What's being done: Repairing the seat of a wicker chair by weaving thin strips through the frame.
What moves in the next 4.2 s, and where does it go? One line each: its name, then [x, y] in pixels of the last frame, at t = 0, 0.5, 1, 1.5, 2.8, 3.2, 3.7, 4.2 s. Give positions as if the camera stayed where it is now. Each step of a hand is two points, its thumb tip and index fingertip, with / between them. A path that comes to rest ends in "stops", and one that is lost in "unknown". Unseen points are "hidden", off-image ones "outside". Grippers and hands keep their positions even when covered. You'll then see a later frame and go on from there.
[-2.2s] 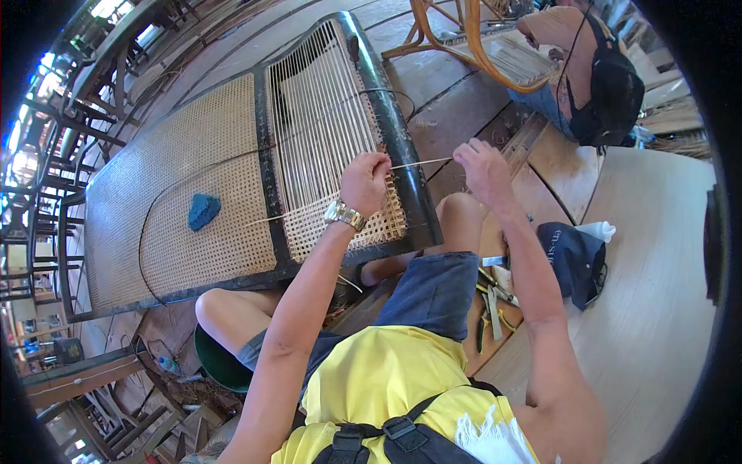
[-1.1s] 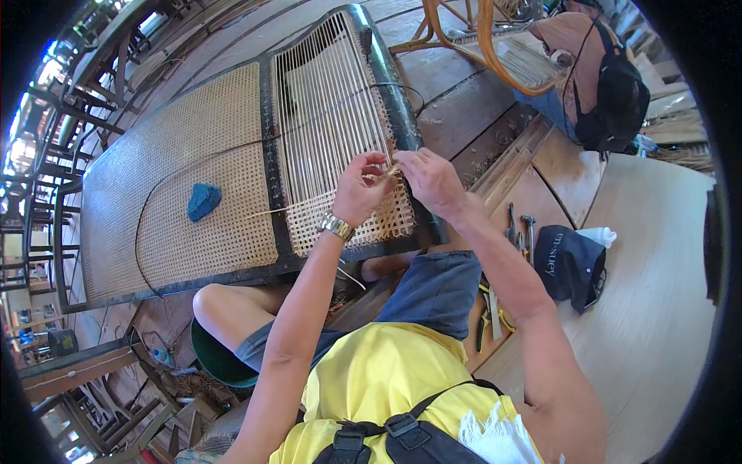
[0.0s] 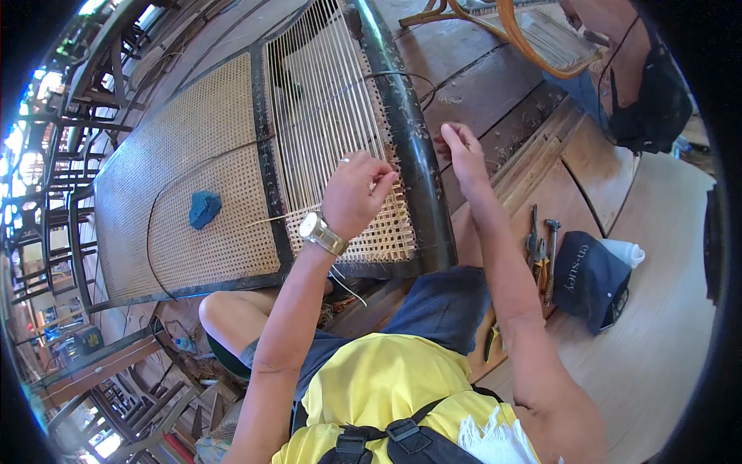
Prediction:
short thin cane strip: [319, 206] [321, 204] [320, 207] [328, 204] [335, 198] [328, 200] [292, 214] [336, 199]
left hand: [393, 178]/[387, 176] [398, 187]/[391, 176] [400, 208]/[386, 168] [376, 233]/[362, 211] [268, 221]/[266, 216] [265, 219]/[264, 216] [276, 215]/[272, 214] [285, 213]/[283, 213]
right hand: [446, 121]/[437, 122] [403, 166]/[387, 181] [424, 203]/[404, 215] [421, 183]/[399, 192] [468, 99]/[461, 102] [295, 185]/[292, 170] [284, 209]/[286, 204] [314, 157]/[316, 152]

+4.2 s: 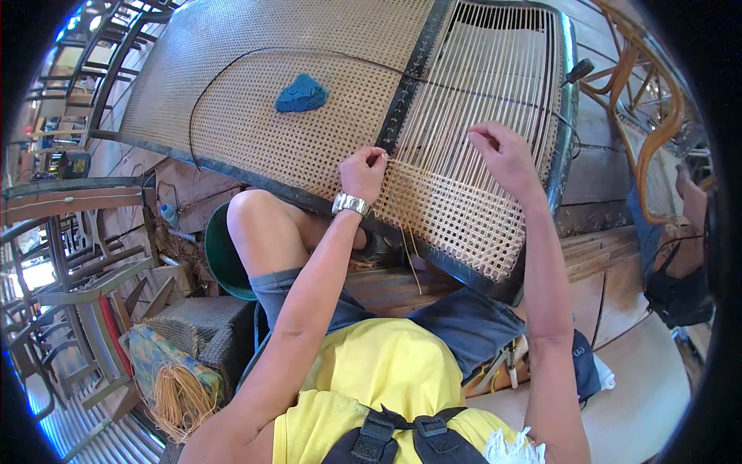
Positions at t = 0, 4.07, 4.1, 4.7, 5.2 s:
tied bundle of cane strips: [182, 399] [182, 399] [182, 399] [182, 399] [172, 419]
left hand: [385, 156]/[380, 154] [389, 181]/[379, 160] [386, 183]/[375, 160] [228, 350]/[194, 335] [198, 381]/[197, 385]
right hand: [474, 137]/[473, 132] [554, 218]/[553, 213] [554, 218]/[553, 213] [501, 134]/[501, 113] [447, 192]/[442, 177]

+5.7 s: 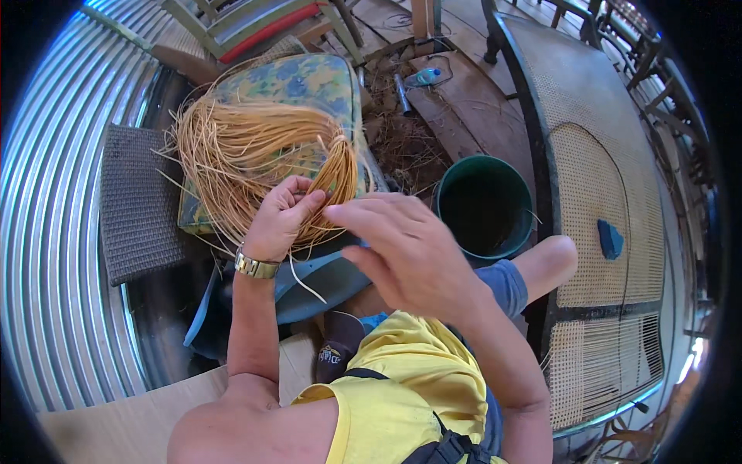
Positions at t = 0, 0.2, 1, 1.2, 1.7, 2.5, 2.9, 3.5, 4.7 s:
tied bundle of cane strips: [249, 157] [255, 149] [265, 151] [264, 151] [267, 148] [263, 148] [279, 158] stops
long thin cane strip: hidden hidden hidden hidden [368, 215] [413, 175] [495, 215] [561, 407] [569, 305]
left hand: [317, 193]/[326, 186] [315, 187]/[321, 186] [332, 192]/[339, 190] [339, 194]/[345, 192] [327, 186]/[339, 188] [387, 228]/[386, 143] [364, 208]/[373, 139] [564, 400]/[560, 391] [571, 314]/[564, 320]
right hand: [354, 244]/[338, 214] [361, 219]/[365, 212] [357, 206]/[365, 204] [363, 203]/[369, 206] [370, 201]/[368, 204] [427, 187]/[424, 190] [639, 405]/[640, 404] [556, 423]/[556, 420] [564, 332]/[560, 328]

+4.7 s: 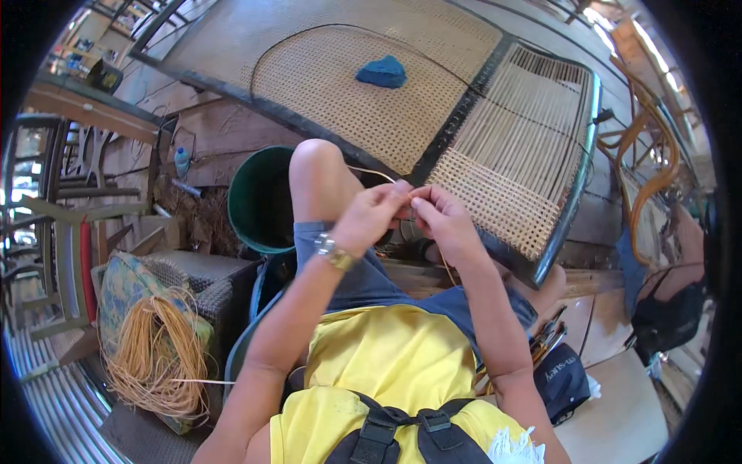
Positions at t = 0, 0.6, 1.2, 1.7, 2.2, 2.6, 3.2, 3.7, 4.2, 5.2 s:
long thin cane strip: [388, 180] [327, 164] [370, 180] [384, 198] [325, 171] [297, 162] [313, 244] [239, 193] [236, 147] hidden
left hand: [395, 185]/[405, 192] [208, 122]/[213, 124] [177, 142]/[180, 148] [326, 145]/[336, 141] [219, 148]/[222, 147] [201, 149]/[205, 150] [302, 249]/[302, 245] [193, 205]/[188, 207] [125, 157]/[118, 162] [264, 240]/[251, 233]
right hand: [415, 200]/[410, 201] [515, 239]/[512, 240] [457, 232]/[454, 232] [427, 230]/[425, 229] [553, 247]/[555, 252] [569, 233]/[571, 238] [390, 197]/[393, 194] [447, 130]/[447, 130] [537, 110]/[543, 99] [491, 121]/[491, 115]

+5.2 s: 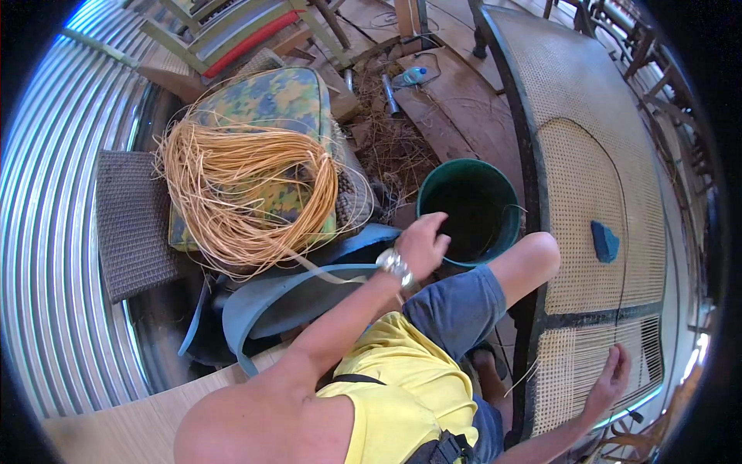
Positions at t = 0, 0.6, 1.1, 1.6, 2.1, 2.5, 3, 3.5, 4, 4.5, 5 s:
tied bundle of cane strips: [238, 183] [236, 169] [238, 171] [239, 172] [240, 173] [237, 175] [228, 171] stops
long thin cane strip: hidden hidden hidden hidden [362, 191] [343, 223] [490, 289] [596, 430] [553, 340] [569, 305] [571, 296]
left hand: [437, 230]/[435, 212] [306, 206]/[314, 210] [301, 203]/[316, 196] [302, 213]/[316, 210] [311, 210]/[323, 214] [316, 208]/[326, 212] [350, 224]/[350, 174] [343, 211]/[340, 166] [559, 332]/[558, 336] [563, 230]/[564, 231] [569, 227]/[567, 224]
right hand: [615, 352]/[617, 346] [438, 272]/[439, 252] [333, 218]/[329, 208] [327, 213]/[324, 216] [347, 215]/[346, 219] [344, 235]/[340, 225] [544, 277]/[542, 284] [625, 441]/[629, 434] [548, 366]/[551, 353] [542, 447]/[541, 444] [537, 447]/[537, 445]

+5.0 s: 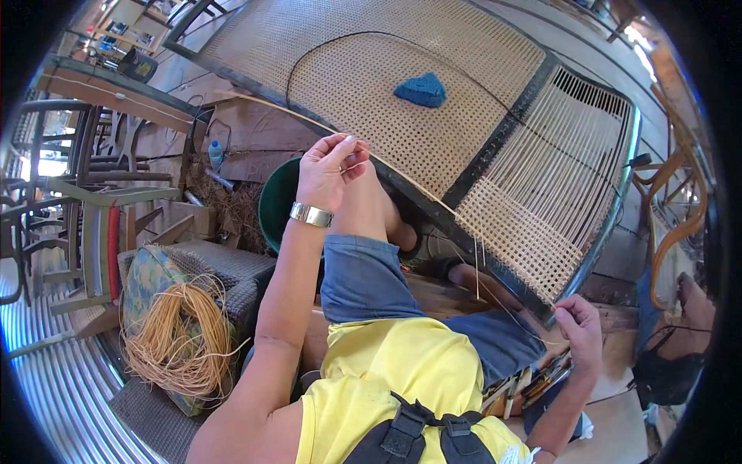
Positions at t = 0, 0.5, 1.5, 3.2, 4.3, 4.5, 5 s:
long thin cane strip: [412, 182] [407, 190] [504, 268] [549, 287] [515, 254] [503, 178] [492, 157]
left hand: [350, 139]/[348, 138] [332, 144]/[338, 143] [390, 104]/[396, 105] [385, 10]/[390, 24] [523, 249]/[521, 253] [512, 148]/[512, 157] unknown
right hand: [558, 312]/[557, 311] [597, 325]/[594, 328] [539, 336]/[538, 333] [561, 393]/[558, 394] [506, 363]/[502, 365] [508, 377]/[505, 379] [512, 337]/[507, 341]

